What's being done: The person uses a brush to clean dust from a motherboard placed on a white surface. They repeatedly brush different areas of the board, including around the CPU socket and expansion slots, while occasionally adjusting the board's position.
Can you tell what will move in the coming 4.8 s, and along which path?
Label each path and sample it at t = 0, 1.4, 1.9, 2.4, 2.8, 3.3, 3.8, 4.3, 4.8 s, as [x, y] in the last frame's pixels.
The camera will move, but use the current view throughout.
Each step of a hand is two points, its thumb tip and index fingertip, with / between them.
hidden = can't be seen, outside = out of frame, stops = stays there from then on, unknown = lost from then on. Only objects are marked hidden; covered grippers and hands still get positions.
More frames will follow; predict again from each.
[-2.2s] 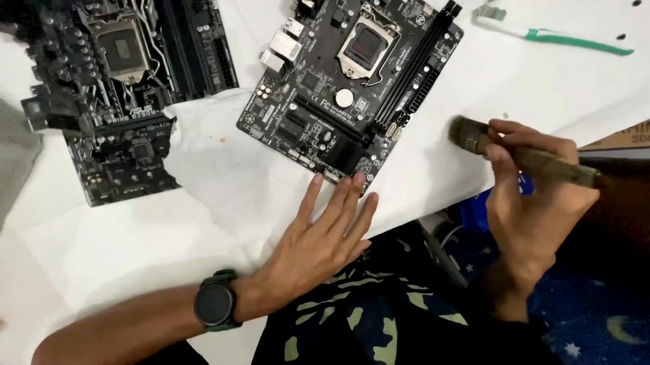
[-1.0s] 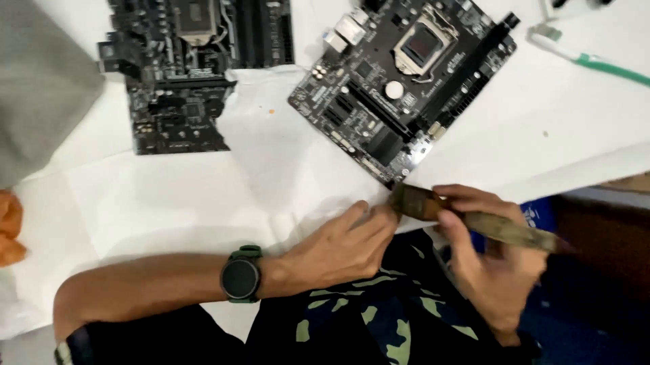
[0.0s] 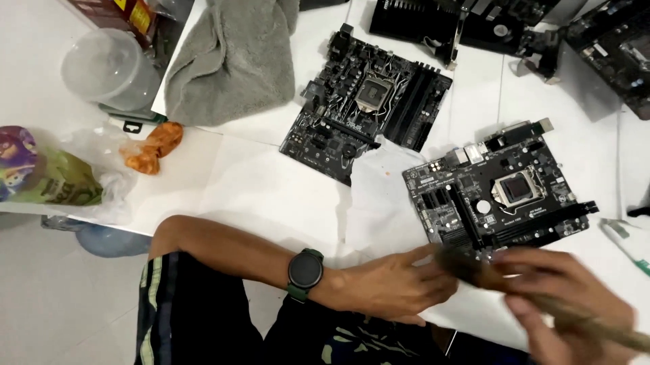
wooden-handled paintbrush: [538, 299] hidden hidden hidden [434, 308] [473, 206] [481, 177] [457, 173] [461, 203]
left hand: [425, 331]/[457, 287] [418, 333]/[449, 285] [418, 333]/[448, 288] [418, 333]/[450, 288] [430, 343]/[459, 298] [414, 329]/[447, 287] [418, 328]/[452, 285] [420, 323]/[451, 282] [428, 310]/[447, 280]

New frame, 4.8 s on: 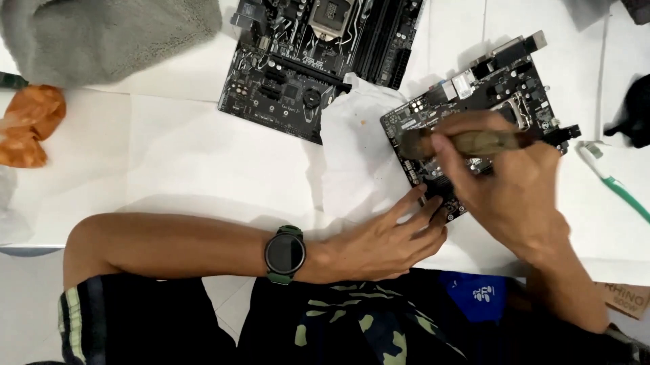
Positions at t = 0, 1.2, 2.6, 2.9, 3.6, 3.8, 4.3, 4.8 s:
wooden-handled paintbrush: [467, 143] [468, 128] [474, 139] [586, 76] [618, 115] [591, 154] [554, 173] [549, 147]
left hand: [422, 256]/[442, 224] [427, 252]/[444, 225] [418, 267]/[449, 223] [414, 268]/[453, 224] [427, 267]/[457, 226] [426, 266]/[457, 226] [418, 266]/[455, 226] [415, 266]/[454, 226]
right hand: [436, 136]/[450, 128] [479, 135]/[438, 134] [459, 141]/[449, 134] [569, 85]/[552, 74] [604, 102]/[608, 107] [560, 141]/[575, 142] [522, 157]/[535, 156] [513, 145]/[528, 137]

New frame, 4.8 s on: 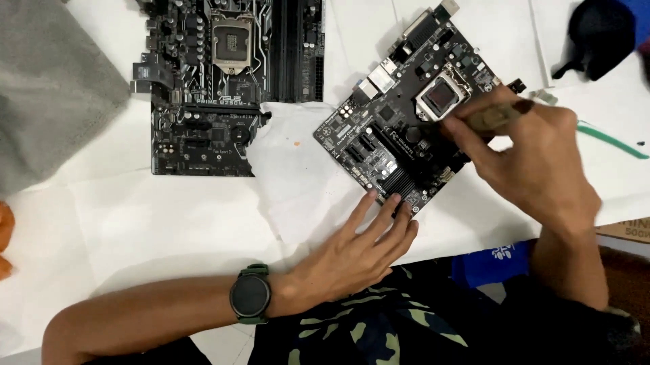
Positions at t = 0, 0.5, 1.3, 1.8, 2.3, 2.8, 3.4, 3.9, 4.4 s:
wooden-handled paintbrush: [482, 120] [485, 151] [591, 104] [578, 126] [599, 134] [543, 50] [493, 35] [453, 72] [443, 79]
right hand: [448, 126]/[460, 115] [452, 146]/[465, 140] [540, 92]/[584, 79] [558, 97]/[569, 103] [579, 104]/[586, 114] [519, 41]/[534, 42] [469, 23]/[481, 27] [435, 63]/[446, 69] [420, 72]/[424, 104]

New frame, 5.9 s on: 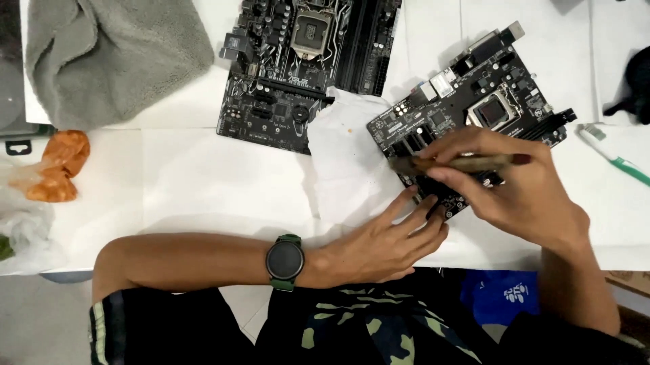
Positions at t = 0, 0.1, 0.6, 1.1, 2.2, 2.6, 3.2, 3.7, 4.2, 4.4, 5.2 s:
wooden-handled paintbrush: [459, 163] [498, 167] [547, 189] [519, 200] [431, 121] [455, 134] [494, 137] [404, 162] [580, 69] [493, 111] [530, 81]
left hand: [415, 269]/[446, 221] [417, 270]/[447, 222] [406, 293]/[437, 250] [419, 271]/[439, 238] [417, 267]/[437, 227] [416, 253]/[434, 228] [420, 272]/[436, 230] [422, 271]/[439, 228] [426, 275]/[444, 233] [420, 275]/[445, 234] [416, 274]/[445, 235]
right hand: [428, 181]/[431, 161] [463, 180]/[474, 156] [534, 188]/[545, 178] [494, 206]/[526, 194] [413, 122]/[424, 112] [437, 136]/[450, 122] [472, 137]/[492, 124] [387, 155]/[396, 150] [572, 52]/[571, 62] [491, 82]/[495, 99] [521, 65]/[523, 89]

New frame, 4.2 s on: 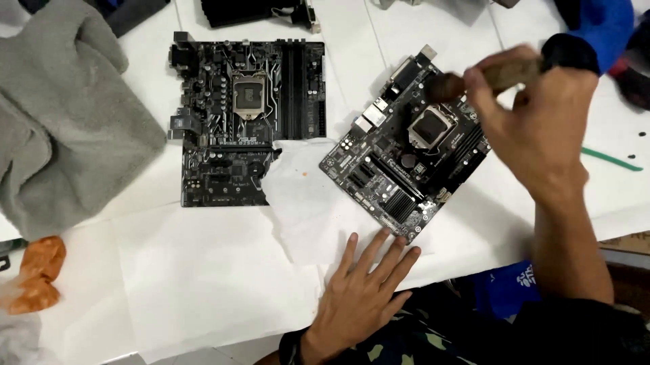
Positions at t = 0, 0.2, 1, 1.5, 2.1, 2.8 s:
wooden-handled paintbrush: [487, 78] [425, 130] [449, 96] [424, 119] [414, 162] [372, 153]
right hand: [475, 66]/[478, 73] [415, 106]/[424, 118] [437, 85]/[446, 104] [414, 109]/[424, 121] [394, 158]/[404, 163] [357, 168]/[355, 157]

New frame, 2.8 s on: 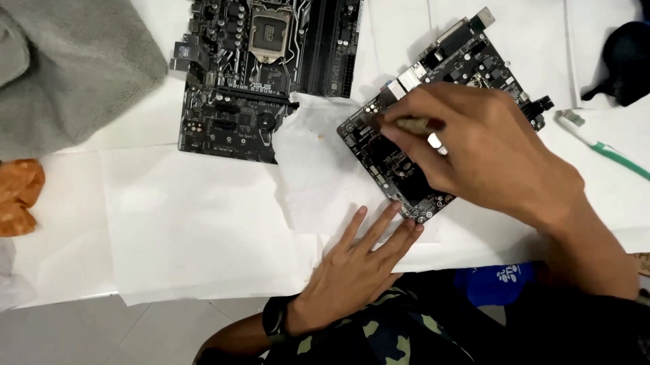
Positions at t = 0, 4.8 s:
left hand: [399, 273]/[421, 226] [419, 248]/[412, 210]

